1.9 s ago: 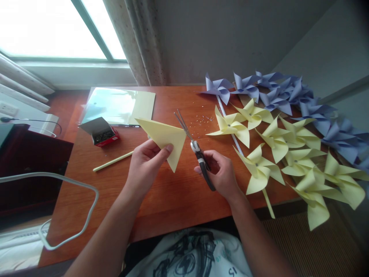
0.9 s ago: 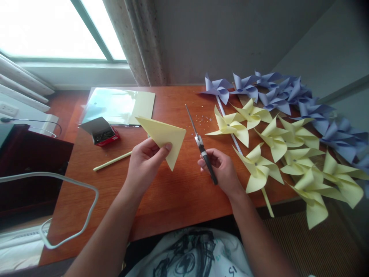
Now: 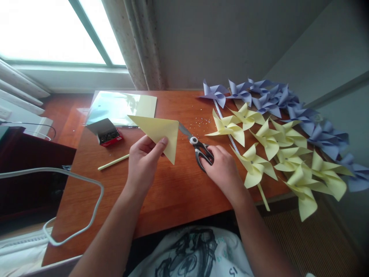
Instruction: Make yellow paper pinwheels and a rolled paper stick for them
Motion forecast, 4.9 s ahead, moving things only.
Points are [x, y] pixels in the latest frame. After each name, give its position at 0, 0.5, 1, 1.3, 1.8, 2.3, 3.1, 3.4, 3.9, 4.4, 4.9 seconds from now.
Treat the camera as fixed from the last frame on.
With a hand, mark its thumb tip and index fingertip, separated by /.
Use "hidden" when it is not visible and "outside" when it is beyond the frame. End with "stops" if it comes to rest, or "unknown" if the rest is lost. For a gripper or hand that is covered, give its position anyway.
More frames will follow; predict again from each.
creased yellow paper square: [162, 132] [163, 134] [165, 134] [174, 138] [190, 144] [202, 151] [206, 161] [205, 161] [203, 158] [204, 157] [196, 152]
left hand: [168, 141]/[168, 138] [170, 142]/[170, 139] [171, 143]/[170, 140] [180, 146]/[180, 144] [186, 163]/[188, 165] [203, 176]/[199, 154] [201, 179]/[201, 147] [198, 167]/[195, 144] [185, 157]/[191, 143] [187, 159]/[195, 153] [183, 147]/[183, 151]
right hand: [202, 157]/[204, 152] [205, 155]/[207, 151] [207, 157]/[210, 153] [202, 152]/[203, 142] [185, 159]/[198, 137] [193, 169]/[198, 147] [217, 172]/[207, 149] [215, 175]/[206, 151] [211, 166]/[206, 145] [217, 156]/[208, 148] [215, 159]/[209, 158]

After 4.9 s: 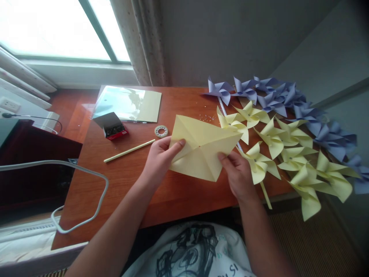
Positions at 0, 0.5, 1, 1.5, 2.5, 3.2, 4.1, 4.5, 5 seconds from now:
creased yellow paper square: [200, 147] [201, 154] [203, 155] [216, 132] [181, 118] [160, 112] [162, 113] [170, 122] [169, 121]
black and white scissors: hidden hidden hidden hidden [204, 142] [211, 154] [199, 168] [198, 164] [196, 164]
left hand: [187, 142]/[187, 146] [189, 143]/[192, 146] [187, 141]/[191, 146] [190, 148]/[197, 144] [185, 139]/[183, 144] [171, 131]/[169, 139] [175, 133]/[174, 140] [184, 140]/[186, 150] [182, 140]/[184, 148]
right hand: [219, 154]/[213, 153] [219, 153]/[215, 149] [226, 147]/[220, 144] [239, 135]/[232, 128] [210, 155]/[212, 151] [213, 176]/[205, 176] [205, 189]/[205, 186] stops

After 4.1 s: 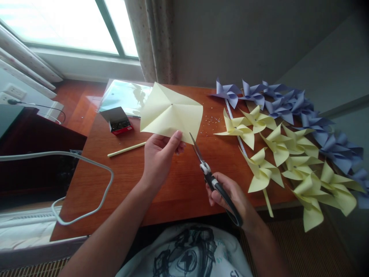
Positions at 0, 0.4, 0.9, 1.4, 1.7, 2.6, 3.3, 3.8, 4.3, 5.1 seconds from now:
creased yellow paper square: [172, 112] [179, 120] [178, 120] [179, 120] [179, 120] [179, 119] [178, 117] [179, 117] [179, 121] [182, 125]
left hand: [183, 133]/[181, 140] [192, 140]/[193, 150] [189, 140]/[191, 148] [190, 141]/[192, 149] [191, 141]/[192, 149] [191, 141]/[191, 148] [190, 141]/[191, 149] [190, 141]/[191, 148] [185, 137]/[187, 143] [191, 140]/[189, 143]
right hand: [210, 192]/[208, 188] [211, 189]/[209, 189] [212, 191]/[209, 190] [212, 190]/[209, 189] [211, 190]/[209, 189] [209, 191]/[208, 190] [207, 191]/[209, 190] [206, 191]/[210, 192] [202, 196]/[209, 193] [210, 190]/[206, 190]

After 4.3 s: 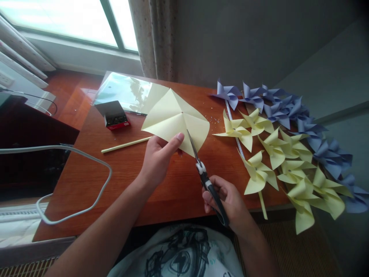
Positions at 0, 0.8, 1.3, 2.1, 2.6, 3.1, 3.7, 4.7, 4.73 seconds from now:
creased yellow paper square: [179, 119] [181, 123] [184, 125] [184, 124] [184, 124] [184, 123] [184, 123] [182, 127] [186, 130]
black and white scissors: [201, 168] [204, 167] [205, 165] [205, 166] [206, 166] [205, 164] [206, 165] [236, 151] [241, 148]
left hand: [184, 136]/[186, 142] [190, 139]/[188, 143] [195, 144]/[193, 140] [196, 143]/[193, 140] [195, 144]/[195, 142] [197, 145]/[195, 139] [197, 145]/[196, 136] [179, 137]/[182, 128] [181, 141]/[185, 131]
right hand: [198, 197]/[205, 194] [207, 191]/[203, 192] [206, 188]/[204, 189] [205, 188]/[202, 188] [203, 189]/[203, 189] [202, 190]/[205, 190] [205, 190]/[204, 191] [230, 174]/[221, 173] [234, 170]/[223, 169]

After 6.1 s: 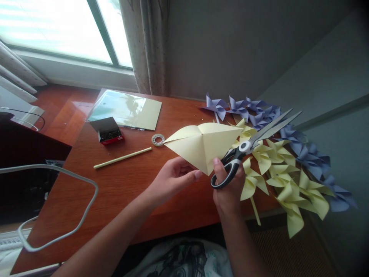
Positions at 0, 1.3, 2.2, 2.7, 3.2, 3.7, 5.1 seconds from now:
creased yellow paper square: [202, 142] [173, 135] [175, 138] [175, 138] [174, 138] [175, 138] [172, 143]
black and white scissors: [244, 148] [197, 181] [197, 179] [197, 179] [196, 179] [196, 179] [195, 182]
left hand: [203, 173]/[205, 168] [180, 150]/[179, 160] [183, 154]/[183, 161] [182, 153]/[183, 162] [181, 153]/[183, 162] [181, 153]/[182, 162] [175, 149]/[177, 147]
right hand: [214, 158]/[221, 155] [200, 207]/[199, 203] [199, 203]/[198, 201] [198, 203]/[197, 202] [196, 202]/[197, 202] [195, 204]/[198, 203] [194, 209]/[198, 207]

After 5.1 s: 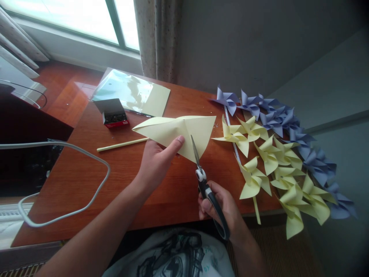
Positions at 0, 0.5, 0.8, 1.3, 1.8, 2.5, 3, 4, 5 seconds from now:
creased yellow paper square: [182, 132] [186, 135] [189, 137] [188, 136] [188, 135] [187, 134] [188, 134] [193, 136] [194, 130]
black and white scissors: [201, 175] [202, 173] [203, 172] [203, 172] [203, 172] [203, 172] [204, 171] [205, 169] [207, 169]
left hand: [185, 138]/[185, 137] [191, 141]/[190, 137] [194, 144]/[194, 136] [193, 145]/[194, 136] [193, 144]/[194, 136] [193, 143]/[193, 136] [194, 143]/[190, 136] [200, 149]/[198, 141] [197, 147]/[197, 151]
right hand: [200, 202]/[201, 200] [202, 197]/[202, 198] [204, 196]/[202, 197] [202, 195]/[201, 196] [202, 196]/[201, 197] [203, 196]/[202, 197] [204, 195]/[204, 200] [207, 192]/[202, 196] [200, 187]/[198, 190]

